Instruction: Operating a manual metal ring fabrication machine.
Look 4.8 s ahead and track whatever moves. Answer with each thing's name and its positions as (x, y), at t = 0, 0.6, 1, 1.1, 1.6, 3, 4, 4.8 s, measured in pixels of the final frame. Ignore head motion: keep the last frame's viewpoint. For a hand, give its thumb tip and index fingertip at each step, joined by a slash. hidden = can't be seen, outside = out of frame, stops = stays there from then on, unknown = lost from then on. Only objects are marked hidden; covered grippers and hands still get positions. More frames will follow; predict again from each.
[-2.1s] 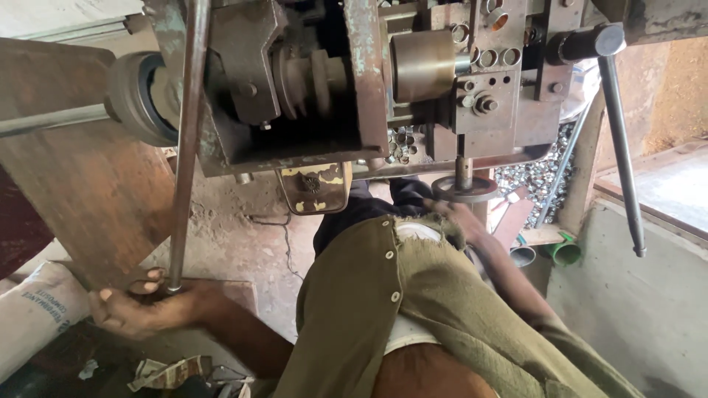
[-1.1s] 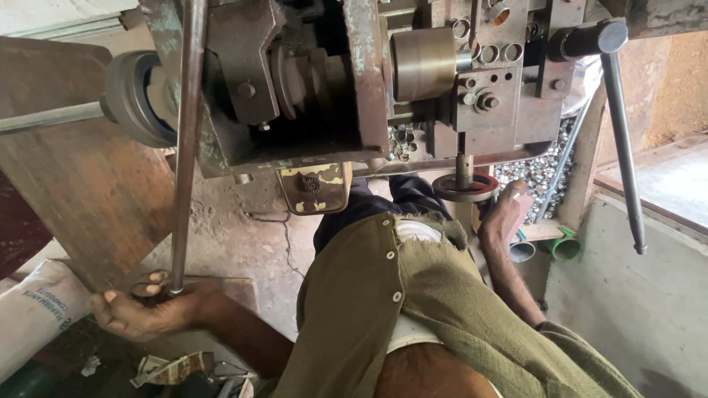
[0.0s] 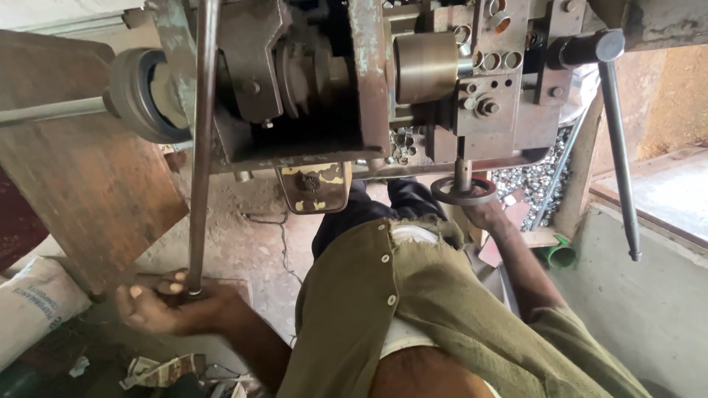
long steel lever: (202, 144) (189, 140) (187, 142) (186, 143) (189, 144) (189, 145) stops
left hand: (168, 276)/(130, 289) (157, 274)/(107, 290) (158, 276)/(106, 289) (158, 275)/(106, 289) (153, 277)/(113, 287) (153, 277)/(104, 291) (156, 274)/(113, 287) (149, 280)/(106, 295)
right hand: (446, 192)/(438, 190) (447, 200)/(447, 195) (511, 188)/(477, 195) (513, 187)/(480, 201) (467, 191)/(456, 201) (451, 202)/(448, 198) (465, 187)/(458, 194) (446, 199)/(432, 189)

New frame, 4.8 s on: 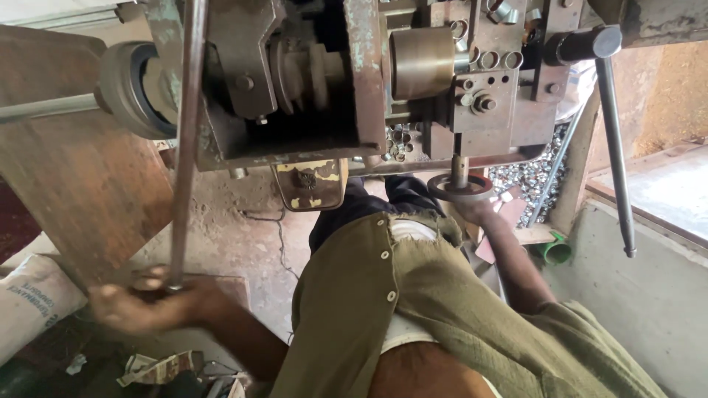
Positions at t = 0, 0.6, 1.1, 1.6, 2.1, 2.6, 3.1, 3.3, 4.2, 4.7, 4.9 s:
left hand: (148, 275)/(105, 290) (148, 270)/(100, 284) (148, 270)/(100, 286) (149, 270)/(106, 285) (164, 271)/(126, 285) (152, 272)/(101, 285) (156, 271)/(103, 283) (160, 267)/(106, 284) (161, 268)/(120, 283) (152, 266)/(104, 281) (156, 269)/(106, 283)
right hand: (446, 197)/(432, 187) (449, 197)/(446, 193) (512, 182)/(480, 198) (438, 191)/(440, 192) (442, 192)/(441, 185) (463, 202)/(457, 193) (509, 185)/(476, 190) (516, 183)/(482, 193) (448, 193)/(444, 186) (463, 204)/(455, 199) (447, 197)/(448, 187)

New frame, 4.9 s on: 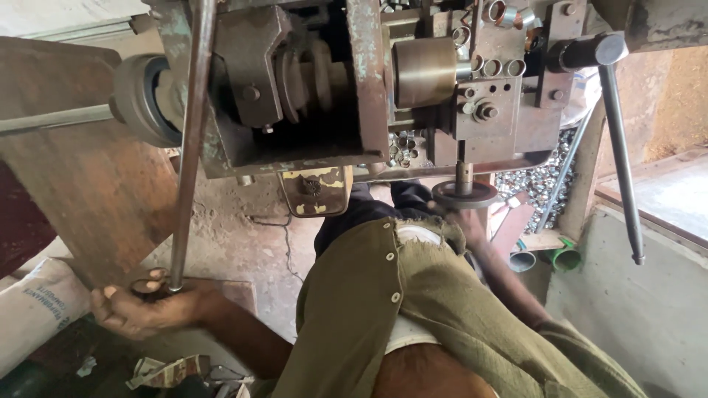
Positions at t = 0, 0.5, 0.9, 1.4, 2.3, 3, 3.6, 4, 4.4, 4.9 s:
left hand: (159, 275)/(109, 289) (147, 279)/(108, 290) (161, 271)/(110, 289) (156, 272)/(114, 285) (157, 276)/(114, 290) (164, 272)/(111, 286) (163, 272)/(116, 284) (172, 274)/(136, 291) (158, 274)/(112, 286) (158, 275)/(108, 290)
right hand: (449, 201)/(449, 191) (516, 189)/(482, 200) (517, 188)/(485, 209) (474, 197)/(466, 200) (461, 200)/(457, 192) (515, 188)/(487, 212) (477, 203)/(466, 206) (457, 189)/(450, 183) (471, 208)/(467, 195) (503, 188)/(476, 190)

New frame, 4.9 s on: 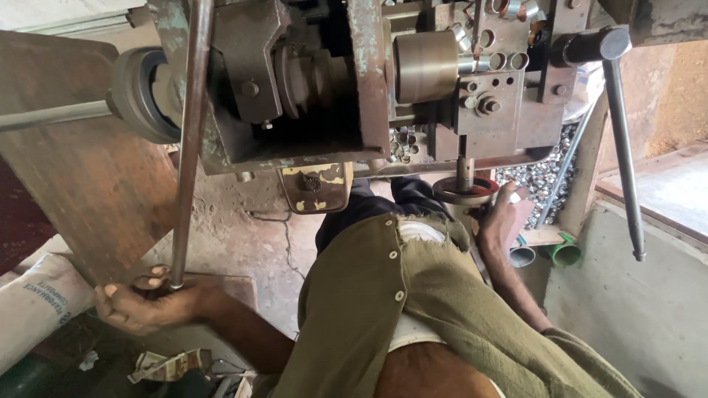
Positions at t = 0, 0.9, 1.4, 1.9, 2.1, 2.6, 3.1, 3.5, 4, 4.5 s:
left hand: (155, 274)/(105, 290) (162, 272)/(113, 287) (160, 270)/(119, 288) (160, 273)/(106, 291) (157, 270)/(109, 288) (164, 270)/(111, 285) (156, 267)/(113, 282) (165, 272)/(127, 286) (159, 270)/(110, 287) (161, 273)/(120, 286)
right hand: (503, 185)/(476, 188) (475, 203)/(467, 205) (441, 195)/(435, 188) (449, 201)/(448, 192) (498, 188)/(471, 194) (521, 182)/(489, 198) (460, 192)/(458, 194) (451, 195)/(443, 187) (471, 202)/(463, 190) (508, 188)/(475, 195)

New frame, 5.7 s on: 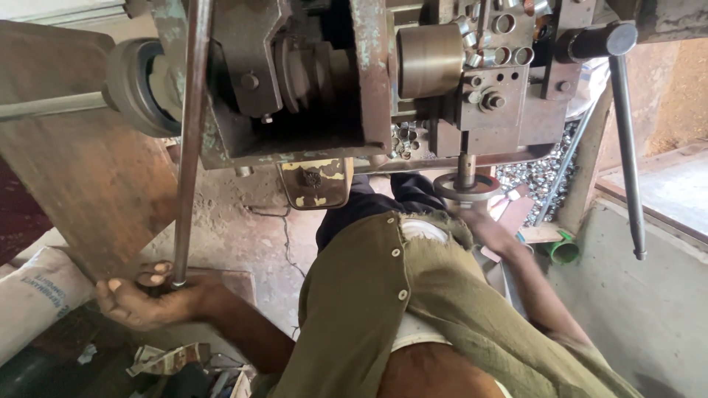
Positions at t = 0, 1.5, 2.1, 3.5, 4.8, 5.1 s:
right hand: (465, 203)/(454, 199) (521, 184)/(485, 199) (453, 186)/(453, 187) (492, 189)/(469, 193) (442, 200)/(441, 190) (443, 192)/(438, 187)

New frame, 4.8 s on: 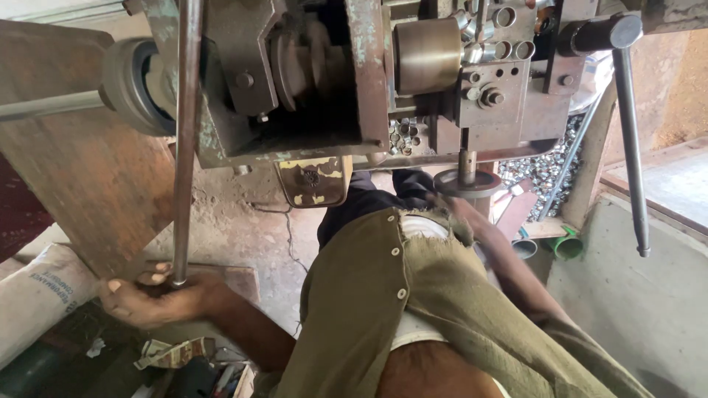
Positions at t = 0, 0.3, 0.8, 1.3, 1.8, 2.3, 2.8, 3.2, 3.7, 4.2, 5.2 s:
left hand: (161, 266)/(117, 284) (162, 269)/(114, 287) (157, 273)/(103, 285) (159, 265)/(104, 285) (160, 265)/(110, 285) (155, 267)/(117, 277) (152, 266)/(104, 283) stops
right hand: (445, 196)/(444, 186) (445, 187)/(440, 182) (451, 191)/(451, 185) (523, 178)/(487, 185) (500, 177)/(481, 189) (464, 202)/(463, 193) (442, 193)/(442, 181) (459, 192)/(452, 179) (521, 177)/(482, 183) (443, 184)/(445, 187) (473, 197)/(470, 184)

